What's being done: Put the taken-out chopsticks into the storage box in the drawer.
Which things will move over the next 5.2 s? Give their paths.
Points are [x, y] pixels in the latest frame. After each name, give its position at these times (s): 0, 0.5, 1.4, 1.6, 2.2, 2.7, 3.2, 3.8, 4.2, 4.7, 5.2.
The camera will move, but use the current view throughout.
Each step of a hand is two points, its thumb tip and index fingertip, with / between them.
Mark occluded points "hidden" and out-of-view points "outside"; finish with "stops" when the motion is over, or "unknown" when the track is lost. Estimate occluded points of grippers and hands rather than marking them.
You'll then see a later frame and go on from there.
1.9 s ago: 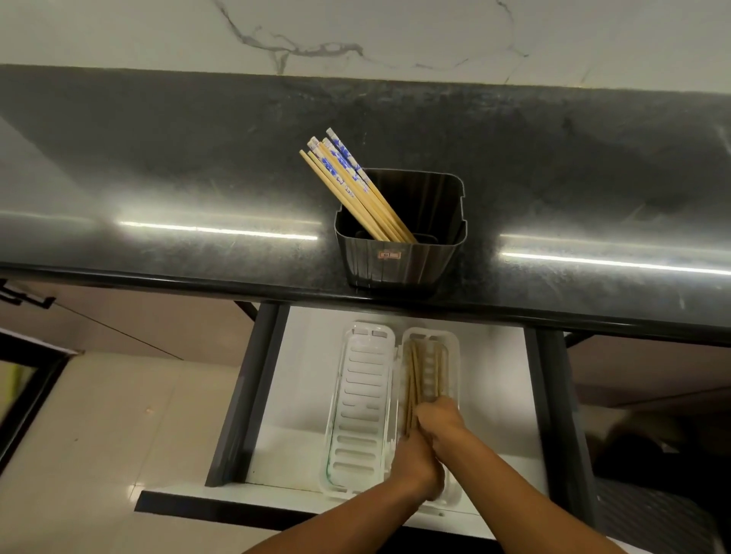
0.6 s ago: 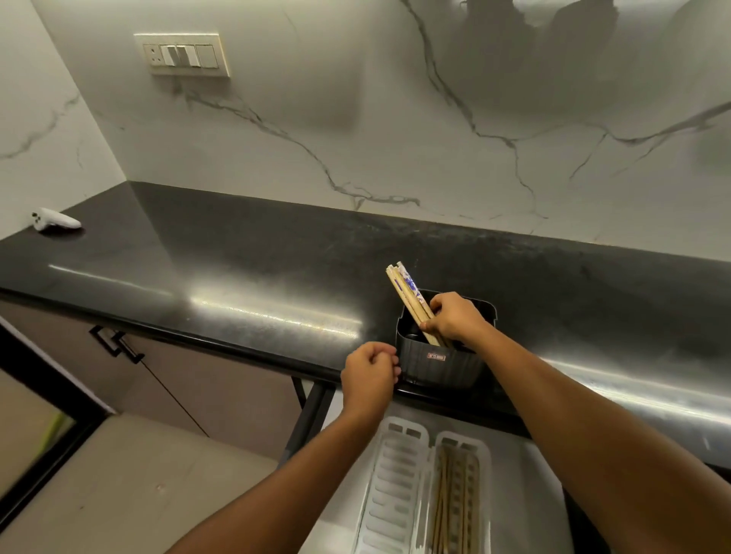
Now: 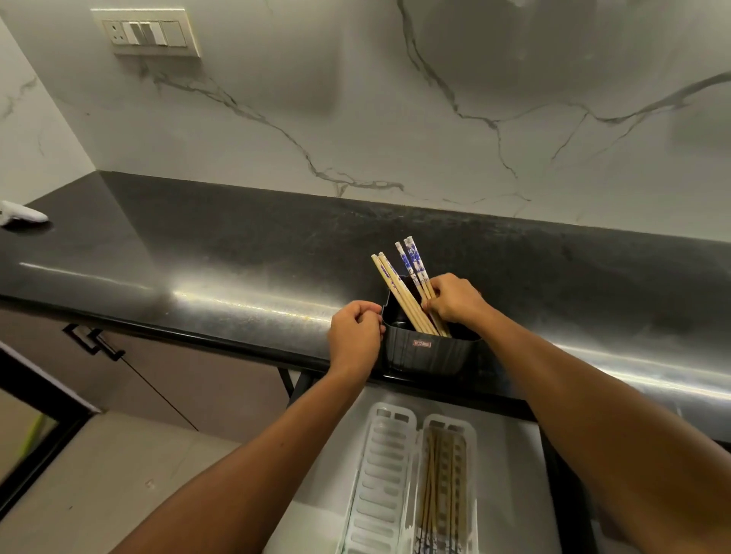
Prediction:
bunch of blue-patterned wooden chopsticks: [424, 286] [463, 231] [487, 265] [531, 246] [555, 318] [547, 334] [391, 464] [385, 476] [379, 489] stops
left hand: [370, 314]/[385, 311] [417, 273]/[421, 262] [484, 273]/[495, 291] [487, 242]/[506, 265] [559, 311]/[553, 317] [551, 329]/[546, 335] [394, 466]/[393, 471] [377, 477]/[376, 477] [370, 441]/[371, 453] [357, 340]/[368, 348] [372, 272]/[387, 265]
right hand: [421, 304]/[421, 299] [450, 231]/[448, 231] [500, 253]/[490, 234] [519, 275]/[522, 281] [528, 342]/[520, 355] [511, 370]/[508, 380] [381, 497]/[377, 505] [379, 514]/[376, 516] [398, 433]/[402, 451] [402, 315]/[414, 304] [406, 306]/[409, 300]

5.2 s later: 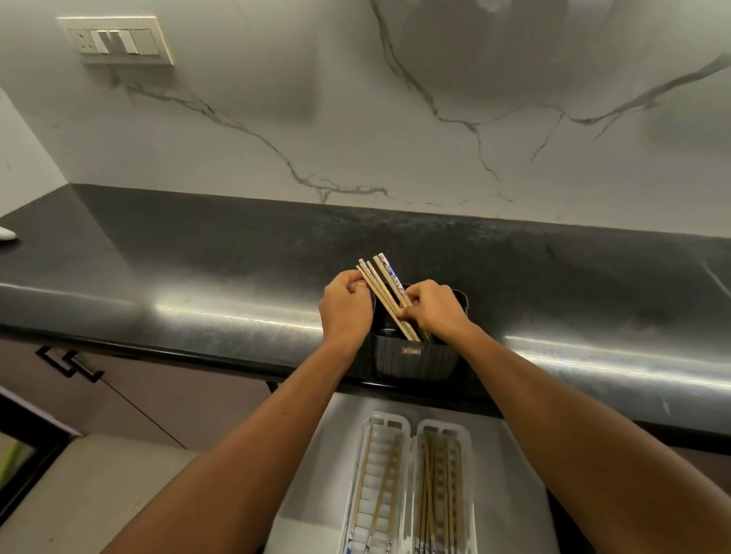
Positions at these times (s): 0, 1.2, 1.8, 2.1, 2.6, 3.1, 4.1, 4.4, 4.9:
bunch of blue-patterned wooden chopsticks: [400, 297] [398, 253] [392, 280] [359, 237] [390, 223] [520, 274] [526, 318] [525, 332] [467, 409]
left hand: [358, 281]/[373, 273] [397, 300]/[415, 305] [392, 319]/[409, 328] [378, 268]/[396, 268] [406, 279]/[417, 274] [500, 337]/[506, 341] [504, 345]/[512, 347] [506, 352]/[518, 370] [459, 469]/[462, 473]
right hand: [395, 312]/[397, 307] [434, 186]/[422, 181] [537, 88]/[558, 53] [459, 240]/[470, 236] [414, 321]/[412, 319] [508, 273]/[500, 276] [514, 320]/[510, 321] [506, 341]/[505, 338] [450, 435]/[443, 429]

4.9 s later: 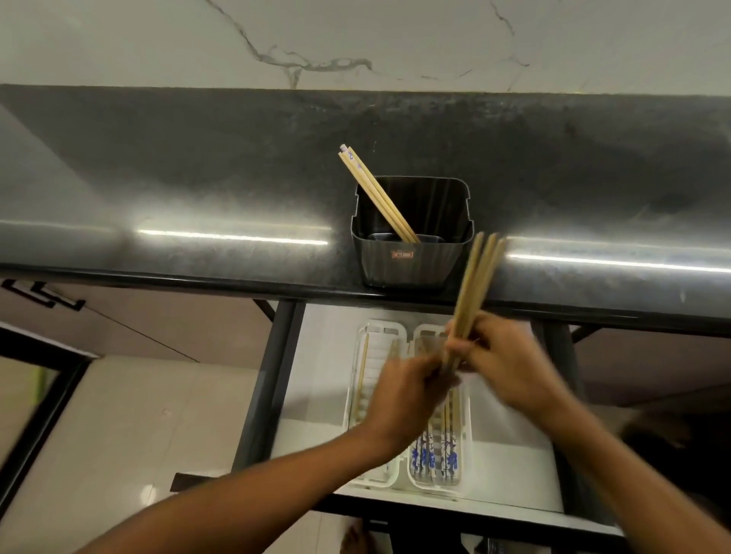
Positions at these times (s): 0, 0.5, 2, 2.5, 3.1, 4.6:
bunch of blue-patterned wooden chopsticks: [466, 314] [370, 383] hidden hidden hidden hidden
bunch of blue-patterned wooden chopsticks: [380, 196] [380, 196] [376, 197] [392, 148] [441, 103] [383, 89]
left hand: [456, 374]/[459, 377] [368, 428]/[367, 440] [318, 218]/[330, 209] [365, 126]/[374, 119] [444, 148]/[458, 154] [403, 115]/[422, 110]
right hand: [447, 342]/[439, 337] [372, 389]/[371, 393] [377, 224]/[384, 219] [376, 151]/[385, 156] [430, 82]/[430, 89] [475, 155]/[485, 150]

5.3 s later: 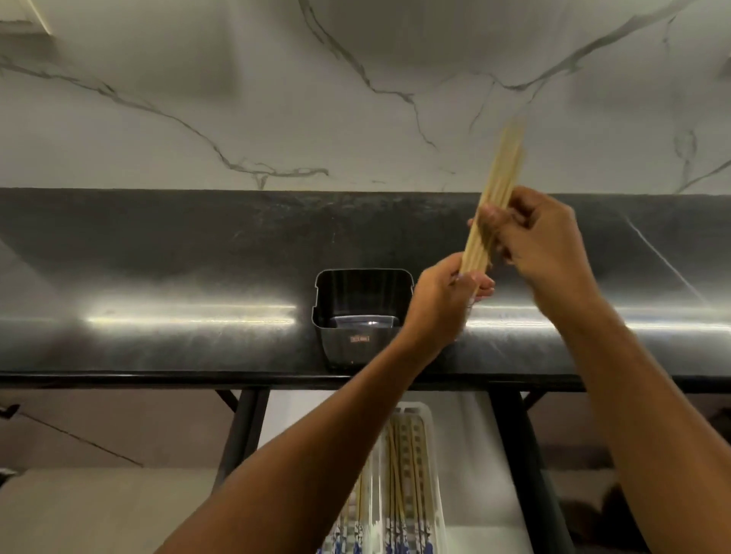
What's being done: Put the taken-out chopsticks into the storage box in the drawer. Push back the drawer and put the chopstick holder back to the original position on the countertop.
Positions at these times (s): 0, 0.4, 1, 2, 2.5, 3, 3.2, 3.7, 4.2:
white drawer with dark rails: [377, 489] [377, 489] [377, 489] [377, 489] [377, 489] [377, 489] [373, 510] [370, 512] [372, 457]
bunch of blue-patterned wooden chopsticks: [488, 217] [492, 272] [498, 289] [345, 476] [343, 491] [344, 499] [344, 499] hidden hidden
left hand: [475, 277]/[488, 270] [471, 308]/[481, 323] [472, 337]/[469, 330] [347, 523]/[346, 541] [352, 514]/[340, 518] outside outside outside [361, 507]/[344, 413]
right hand: [482, 204]/[479, 202] [482, 270]/[479, 276] [480, 300]/[475, 306] [337, 479]/[342, 490] [351, 494]/[349, 502] outside outside outside [387, 511]/[402, 431]

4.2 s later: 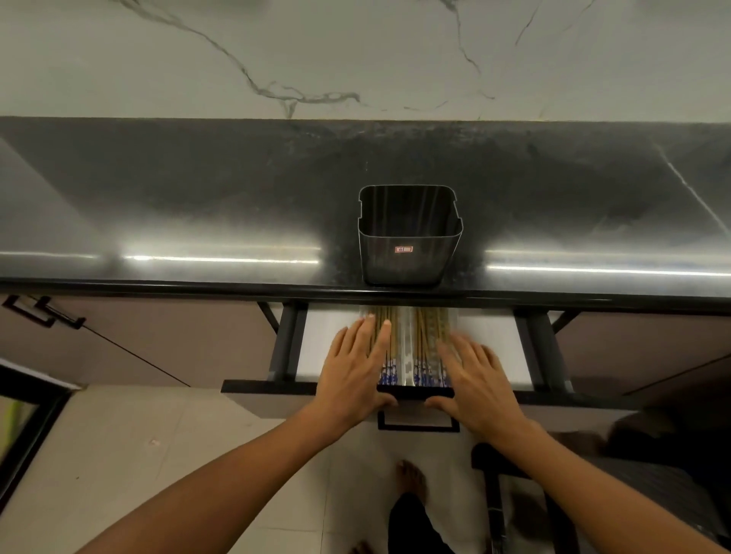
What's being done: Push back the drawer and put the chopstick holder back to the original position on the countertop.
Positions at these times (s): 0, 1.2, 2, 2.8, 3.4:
white drawer with dark rails: [411, 356] [413, 309] [413, 309] hidden hidden
left hand: [400, 399]/[385, 319] [365, 310]/[353, 274] [363, 213]/[380, 218] [370, 87]/[368, 104] [363, 80]/[364, 96]
right hand: [424, 402]/[438, 339] [446, 305]/[461, 277] [457, 219]/[445, 215] [441, 96]/[439, 103] [428, 88]/[426, 99]

